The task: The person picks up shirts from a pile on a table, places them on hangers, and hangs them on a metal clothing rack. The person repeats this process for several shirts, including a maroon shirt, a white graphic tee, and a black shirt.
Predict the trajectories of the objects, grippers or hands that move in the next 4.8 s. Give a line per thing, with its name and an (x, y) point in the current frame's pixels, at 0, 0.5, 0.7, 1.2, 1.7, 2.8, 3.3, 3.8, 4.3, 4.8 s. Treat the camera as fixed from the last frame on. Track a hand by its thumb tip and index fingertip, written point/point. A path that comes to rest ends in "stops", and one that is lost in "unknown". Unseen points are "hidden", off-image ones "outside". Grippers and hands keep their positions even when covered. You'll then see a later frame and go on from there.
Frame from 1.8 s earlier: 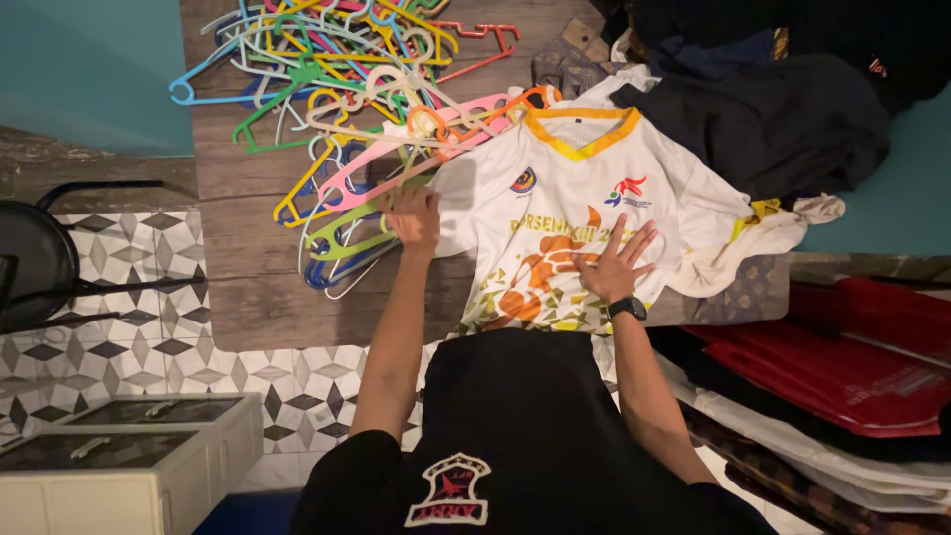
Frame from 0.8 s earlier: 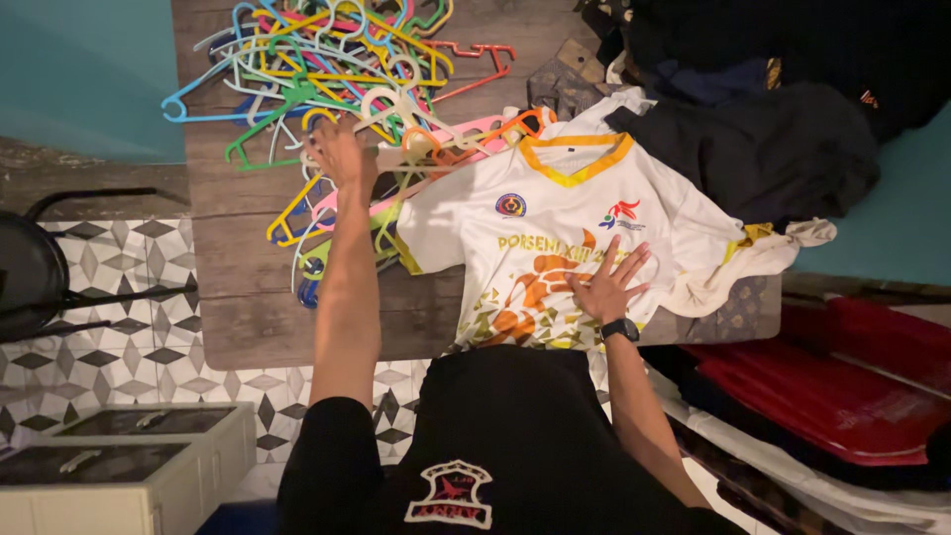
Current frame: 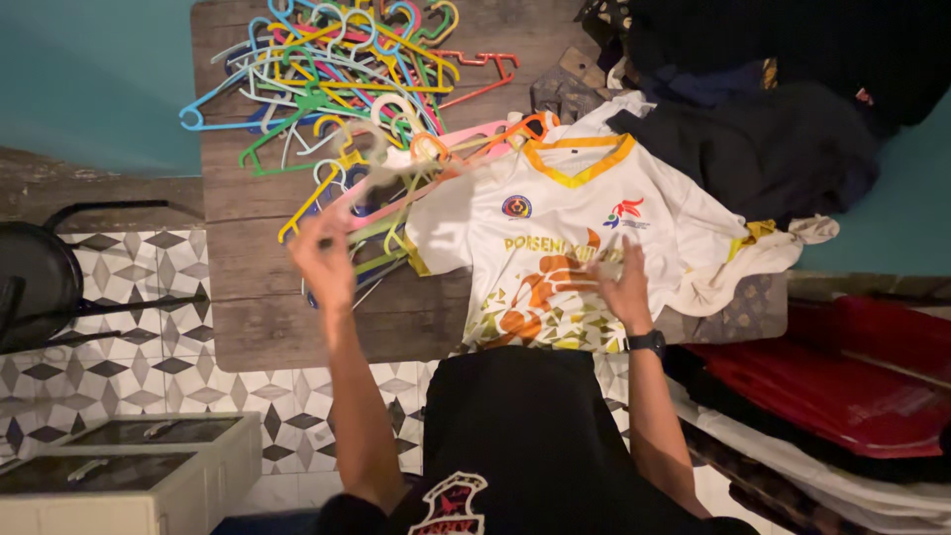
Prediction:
white graphic T-shirt with yellow collar: (562, 245) (562, 245) (562, 245) (569, 262) (578, 255) (568, 258) (561, 254) (548, 266) (538, 263) (523, 270)
off-white plastic hanger: (383, 187) (536, 306) (561, 321) (665, 353) (680, 310) (638, 240) (764, 193) (615, 145) (582, 151) (562, 195)
left hand: (343, 220)/(338, 209) (512, 298)/(518, 291) (526, 311)/(532, 298) (530, 328)/(514, 294) (538, 323)/(515, 294) (534, 210)/(531, 185) (587, 212)/(584, 182) (617, 233)/(600, 202) (611, 271)/(600, 226) (614, 276)/(603, 228)
right hand: (586, 265)/(623, 233) (571, 305)/(580, 287) (585, 318)/(592, 305) (699, 331)/(699, 324) (693, 260)/(688, 257) (657, 235)/(655, 235) (790, 203)/(794, 198) (655, 163)/(664, 148) (618, 181)/(625, 167) (585, 205)/(587, 190)

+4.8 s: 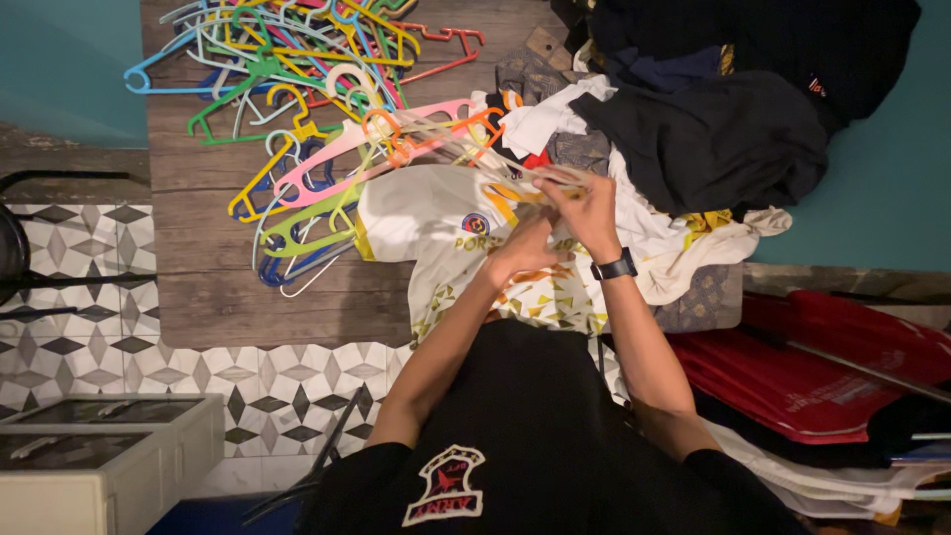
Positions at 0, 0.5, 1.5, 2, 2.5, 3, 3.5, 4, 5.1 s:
white graphic T-shirt with yellow collar: (483, 253) (480, 251) (509, 250) (508, 251) (510, 253) (521, 250) stops
off-white plastic hanger: (508, 169) (525, 185) (532, 186) (535, 182) (542, 166) (535, 169) (533, 173) (528, 172) (538, 168)
left hand: (571, 260)/(562, 213) (563, 249)/(561, 212) (453, 175)/(461, 171) (469, 171)/(466, 161) (476, 175)/(473, 146) (469, 187)/(466, 169) (476, 193)/(458, 174) (474, 187)/(452, 171) (477, 182)/(457, 171)
right hand: (538, 184)/(540, 170) (554, 186)/(550, 174) (564, 193)/(564, 186) (566, 191)/(567, 183) (566, 176)/(575, 170) (597, 191)/(610, 166) (638, 209)/(639, 198) (651, 205)/(652, 191) (631, 191)/(635, 183)

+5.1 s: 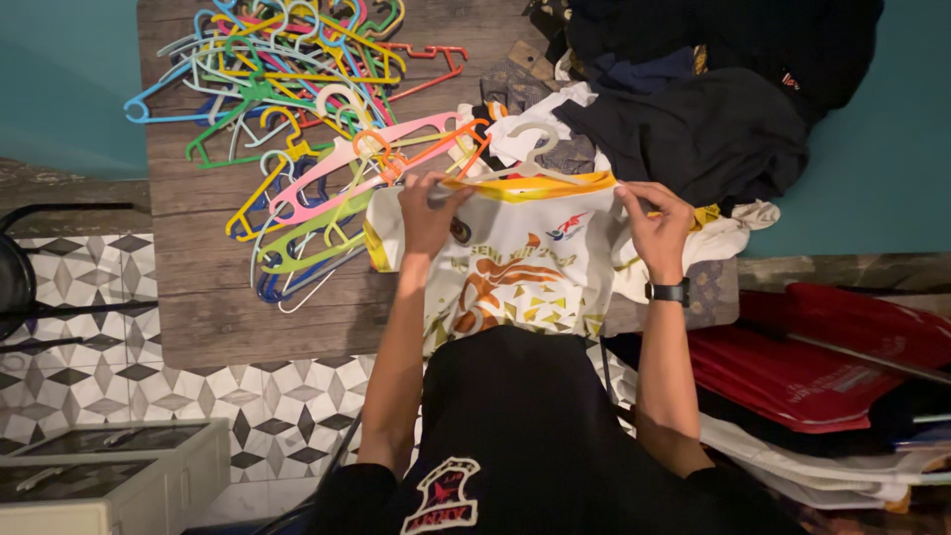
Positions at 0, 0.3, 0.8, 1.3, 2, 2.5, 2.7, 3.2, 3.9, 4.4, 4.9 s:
white graphic T-shirt with yellow collar: (517, 260) (514, 262) (513, 263) (512, 266) (517, 266) (513, 264) (512, 261) (509, 266) (516, 266) (527, 270) (563, 282)
off-white plastic hanger: (528, 174) (527, 173) (536, 171) (546, 179) (524, 167) (520, 168) (521, 168) (533, 171) (569, 184) (581, 195) (613, 213)
left hand: (470, 192)/(451, 181) (472, 191)/(452, 182) (471, 188)/(451, 174) (465, 186)/(464, 180) (478, 187)/(470, 183) (471, 183)/(468, 188) (473, 183)/(469, 186) (484, 184)/(478, 178) (489, 191)/(481, 185) (487, 200)/(488, 191) (537, 221)/(527, 201)
right hand: (619, 191)/(622, 183) (595, 200)/(598, 183) (584, 209)/(592, 197) (613, 207)/(618, 200) (610, 209)/(626, 186) (652, 203)/(654, 197) (641, 198)/(645, 180) (585, 210)/(599, 203) (627, 219)/(644, 212) (630, 234)/(648, 232) (654, 254)/(676, 246)

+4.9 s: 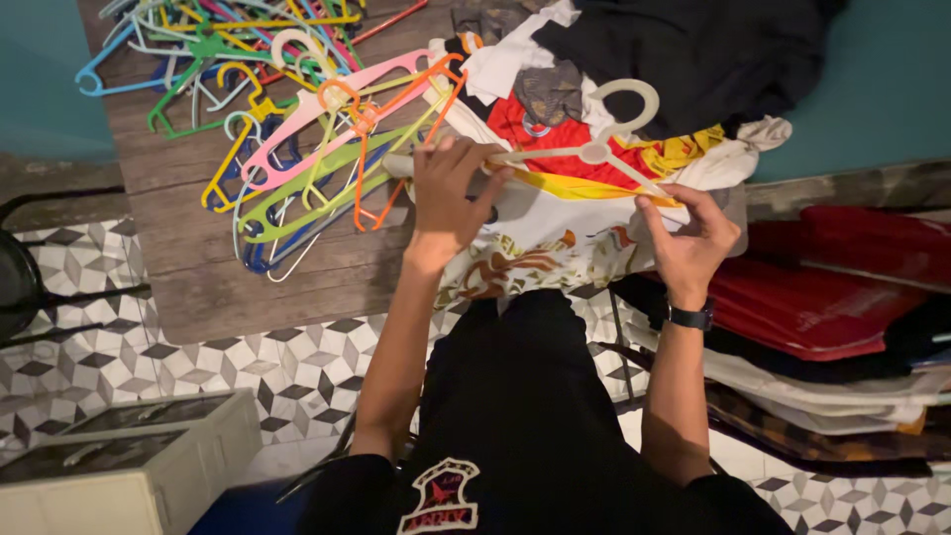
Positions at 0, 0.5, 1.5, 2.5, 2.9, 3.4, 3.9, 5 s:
white graphic T-shirt with yellow collar: (547, 238) (595, 255) (702, 350) (720, 382) (742, 420) (714, 401) (719, 432) (683, 427)
off-white plastic hanger: (591, 158) (647, 175) (811, 330) (790, 367) (770, 394) (713, 364) (720, 397) (724, 420)
left hand: (509, 174)/(497, 154) (567, 178)/(558, 171) (586, 263)/(577, 251) (554, 281)/(547, 243) (710, 365)/(710, 355) (680, 341)/(674, 336) (669, 366)/(667, 361) (633, 387)/(647, 364)
right hand: (642, 198)/(665, 186) (718, 232)/(739, 214) (868, 397)/(887, 390) (833, 440)/(846, 436) (830, 455)/(844, 445) (773, 441)/(792, 430) (814, 497)/(851, 470) (765, 462)/(779, 464)

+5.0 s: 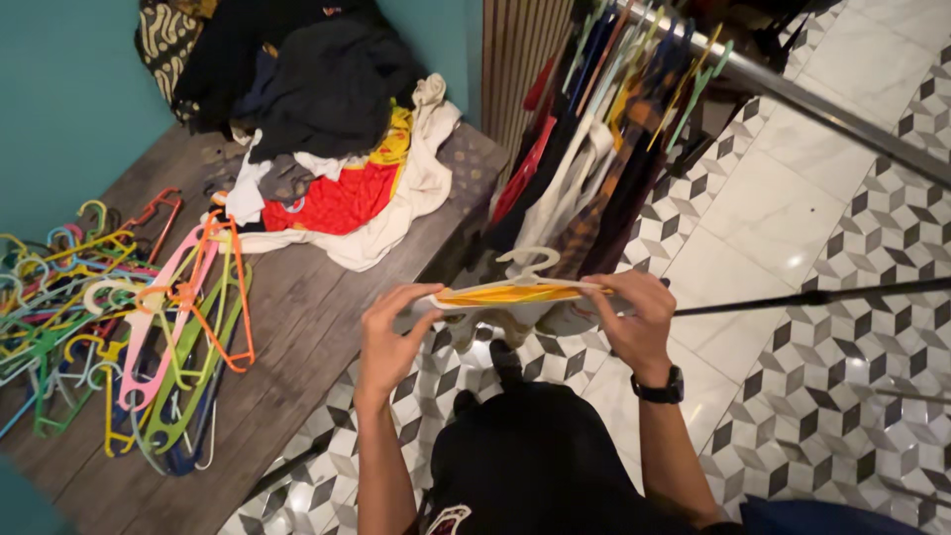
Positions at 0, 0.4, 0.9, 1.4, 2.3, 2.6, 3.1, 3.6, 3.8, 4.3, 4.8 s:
white graphic T-shirt with yellow collar: (502, 309) (468, 340) (480, 350) (557, 303) (704, 297) (688, 295) (686, 282) (680, 276) (682, 280) (687, 286) (679, 268)
off-white plastic hanger: (523, 281) (510, 310) (539, 319) (666, 279) (710, 263) (669, 252) (665, 248) (691, 248) (696, 245) (709, 237) (703, 229)
left hand: (441, 312)/(435, 290) (375, 344)/(369, 334) (378, 352)/(377, 340) (385, 325)/(388, 310) (655, 277)/(655, 274) (633, 263)/(634, 260) (615, 267)/(617, 265) (646, 267)/(645, 266) (652, 276)/(643, 258) (610, 273)/(613, 263) (604, 273)/(607, 262)
right hand: (587, 284)/(591, 278) (561, 322)/(566, 317) (587, 339)/(594, 335) (705, 300)/(716, 296) (766, 275)/(778, 256) (760, 279)/(769, 262) (753, 316)/(777, 270) (729, 250)/(727, 237) (736, 246)/(737, 233) (753, 241)/(760, 230) (746, 237)/(750, 226)

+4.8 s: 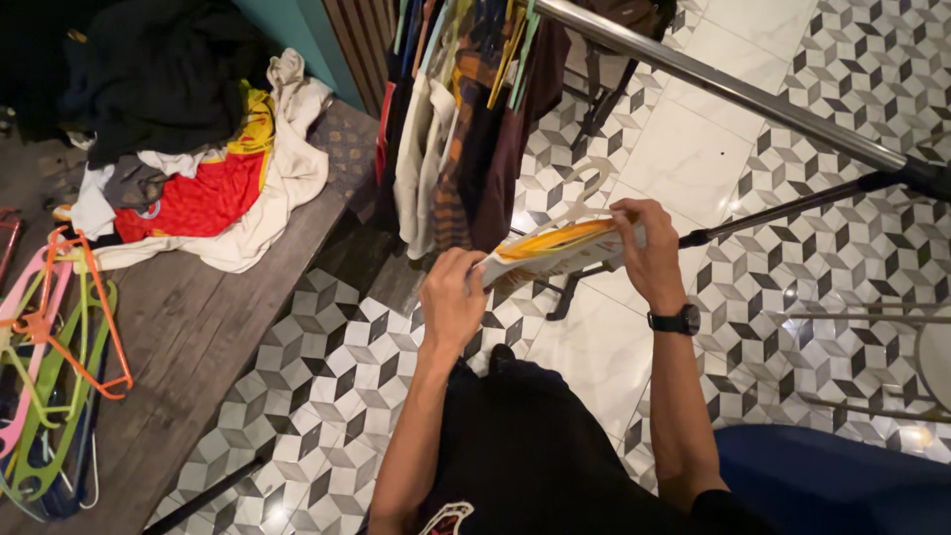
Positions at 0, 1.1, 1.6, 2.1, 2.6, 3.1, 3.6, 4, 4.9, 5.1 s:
white graphic T-shirt with yellow collar: (553, 256) (576, 224) (600, 179) (575, 147) (562, 122) (551, 123) (537, 125) (535, 126) (515, 157) (517, 156)
off-white plastic hanger: (574, 214) (578, 172) (590, 135) (572, 82) (547, 63) (531, 62) (511, 68) (510, 65) (499, 78) (499, 78)
left hand: (478, 269)/(480, 257) (515, 246)/(515, 226) (538, 218)/(540, 201) (527, 170)/(527, 153) (518, 158)/(514, 143) (508, 155)/(505, 137) (502, 164)/(497, 149) (499, 173)/(489, 166) (483, 318)/(471, 303) (479, 333)/(458, 306)
right hand: (617, 217)/(619, 207) (617, 158)/(614, 149) (624, 126)/(620, 113) (606, 64)/(602, 53) (584, 34)/(578, 24) (567, 29)/(560, 18) (543, 35)/(533, 26) (537, 36)/(527, 25) (532, 207)/(516, 178) (524, 213)/(505, 178)

